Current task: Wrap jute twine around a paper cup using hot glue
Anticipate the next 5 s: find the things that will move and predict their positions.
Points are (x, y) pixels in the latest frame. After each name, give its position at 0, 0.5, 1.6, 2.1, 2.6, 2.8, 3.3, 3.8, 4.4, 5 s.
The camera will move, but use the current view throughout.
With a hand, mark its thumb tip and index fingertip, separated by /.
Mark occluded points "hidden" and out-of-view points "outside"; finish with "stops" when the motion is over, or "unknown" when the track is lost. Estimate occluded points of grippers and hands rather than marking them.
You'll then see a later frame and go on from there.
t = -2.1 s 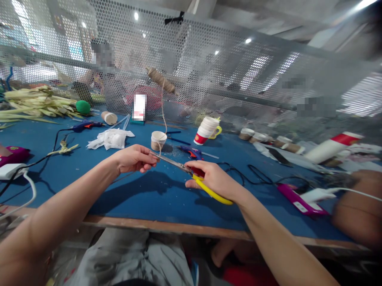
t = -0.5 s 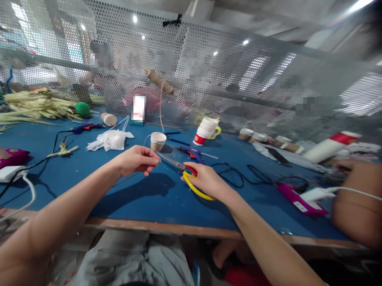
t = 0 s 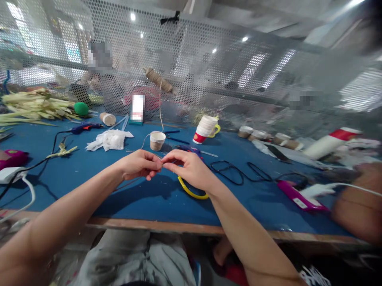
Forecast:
blue hot glue gun: (192, 150) (192, 150) (192, 150) (192, 152) (204, 139) (196, 148) (190, 155) stops
thin twine-wrapped wire: (162, 164) (162, 163) (164, 161) (161, 157) (159, 153) (157, 151) stops
left hand: (166, 169)/(161, 169) (166, 165)/(159, 167) (166, 163)/(160, 164) (164, 159)/(158, 160) (160, 155)/(157, 156) stops
right hand: (165, 164)/(161, 164) (165, 160)/(166, 164) (168, 158)/(169, 156) (195, 159)/(196, 161) (195, 147)/(195, 149) (185, 157)/(185, 159) (181, 162)/(184, 166) (181, 161)/(185, 167) stops

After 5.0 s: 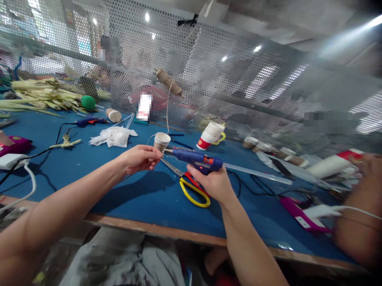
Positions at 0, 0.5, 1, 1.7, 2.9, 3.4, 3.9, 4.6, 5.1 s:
blue hot glue gun: (199, 160) (200, 162) (200, 161) (211, 148) (201, 146) (196, 151) (198, 153) stops
thin twine-wrapped wire: (162, 152) (162, 152) (163, 153) (161, 154) (164, 154) (166, 156) (166, 156) (171, 161) (173, 163)
left hand: (165, 156)/(160, 157) (164, 156)/(159, 157) (164, 157)/(160, 158) (163, 156)/(159, 157) (162, 156)/(161, 159) (166, 159)/(162, 161) (167, 160)/(163, 161) (174, 167)/(168, 168) (174, 167)/(169, 169)
right hand: (188, 167)/(190, 170) (188, 168)/(192, 172) (189, 168)/(194, 175) (200, 157)/(198, 158) (196, 152)/(198, 159) (194, 152)/(200, 161) (181, 150)/(175, 154) (187, 151)/(172, 161) (190, 155)/(175, 165)

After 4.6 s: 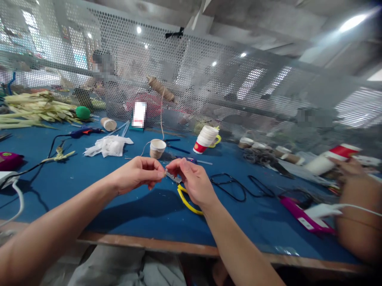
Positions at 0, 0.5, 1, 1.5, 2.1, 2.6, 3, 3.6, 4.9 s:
left hand: (168, 176)/(162, 177) (168, 176)/(163, 179) (169, 176)/(163, 178) (168, 174)/(162, 178) (168, 172)/(161, 176) (168, 171)/(161, 173) (167, 171)/(157, 169) (169, 172)/(160, 171) (166, 177)/(160, 177)
right hand: (180, 158)/(167, 169) (183, 163)/(169, 174) (183, 166)/(167, 174) (181, 167)/(166, 176) (170, 173)/(164, 172) (167, 175)/(165, 171) (165, 176)/(166, 175) (166, 173)/(169, 177) (169, 167)/(172, 172)

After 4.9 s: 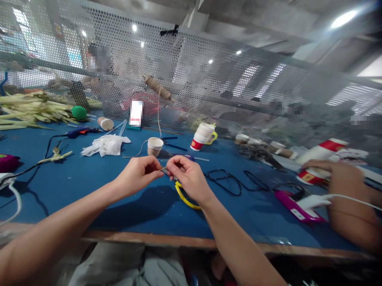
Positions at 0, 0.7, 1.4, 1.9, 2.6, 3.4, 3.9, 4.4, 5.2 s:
thin twine-wrapped wire: (164, 168) (165, 168) (167, 170) (167, 171) (166, 171) (160, 163) (162, 163) (159, 171) (157, 178)
left hand: (163, 173)/(157, 174) (164, 170)/(158, 175) (166, 171)/(161, 181) (168, 173)/(162, 183) (168, 171)/(162, 181) (164, 163)/(160, 171) (163, 163)/(160, 172) (165, 167)/(163, 176) (169, 171)/(167, 182)
right hand: (166, 163)/(170, 168) (168, 161)/(171, 169) (178, 157)/(174, 174) (169, 162)/(176, 174) (179, 151)/(172, 165) (172, 159)/(174, 165) (169, 162)/(170, 165) (169, 162)/(165, 156) (167, 162)/(170, 169)

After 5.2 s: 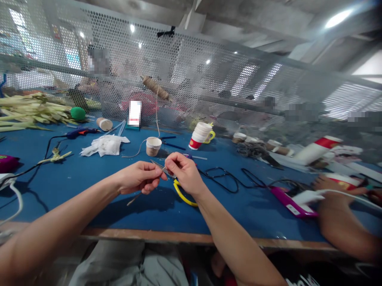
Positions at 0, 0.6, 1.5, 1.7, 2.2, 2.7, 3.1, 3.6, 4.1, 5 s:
thin twine-wrapped wire: (155, 176) (156, 177) (156, 177) (157, 174) (159, 179) (159, 164) (168, 152) (167, 153) (160, 156) (155, 153)
left hand: (166, 169)/(165, 180) (167, 173)/(166, 182) (167, 171)/(164, 180) (166, 172)/(164, 180) (158, 158)/(159, 163) (153, 160)/(154, 155) (138, 143)/(138, 139) (133, 132)/(134, 130) (154, 157)/(154, 159) (150, 154)/(149, 154)
right hand: (164, 160)/(168, 167) (165, 158)/(172, 168) (165, 161)/(170, 167) (164, 161)/(170, 167) (166, 157)/(160, 168) (161, 165)/(160, 174) (170, 157)/(167, 163) (169, 159)/(165, 165) (165, 159)/(163, 162) (159, 152)/(165, 160)

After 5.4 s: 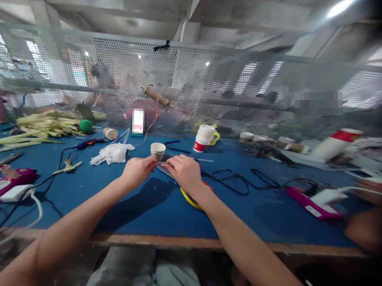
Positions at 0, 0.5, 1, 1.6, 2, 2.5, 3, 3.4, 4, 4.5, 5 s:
thin twine-wrapped wire: (161, 163) (165, 159) (163, 156) (163, 156) (161, 159) (160, 163) (160, 162) (161, 157) (162, 153) stops
left hand: (155, 163)/(156, 166) (159, 167)/(158, 171) (157, 163)/(155, 167) (153, 159)/(153, 164) (154, 162)/(152, 166) (158, 163)/(161, 171) (157, 161)/(161, 168) (156, 159)/(157, 166) (155, 163)/(156, 170) (156, 169)/(159, 166) (153, 167)/(155, 165)
right hand: (162, 163)/(169, 165) (171, 157)/(170, 161) (170, 156)/(171, 155) (170, 158)/(171, 161) (169, 160)/(167, 162) (166, 161)/(164, 163) (167, 163)/(164, 164) (169, 160)/(166, 164) (172, 159)/(171, 162) (170, 161)/(169, 163) (176, 162)/(172, 164)

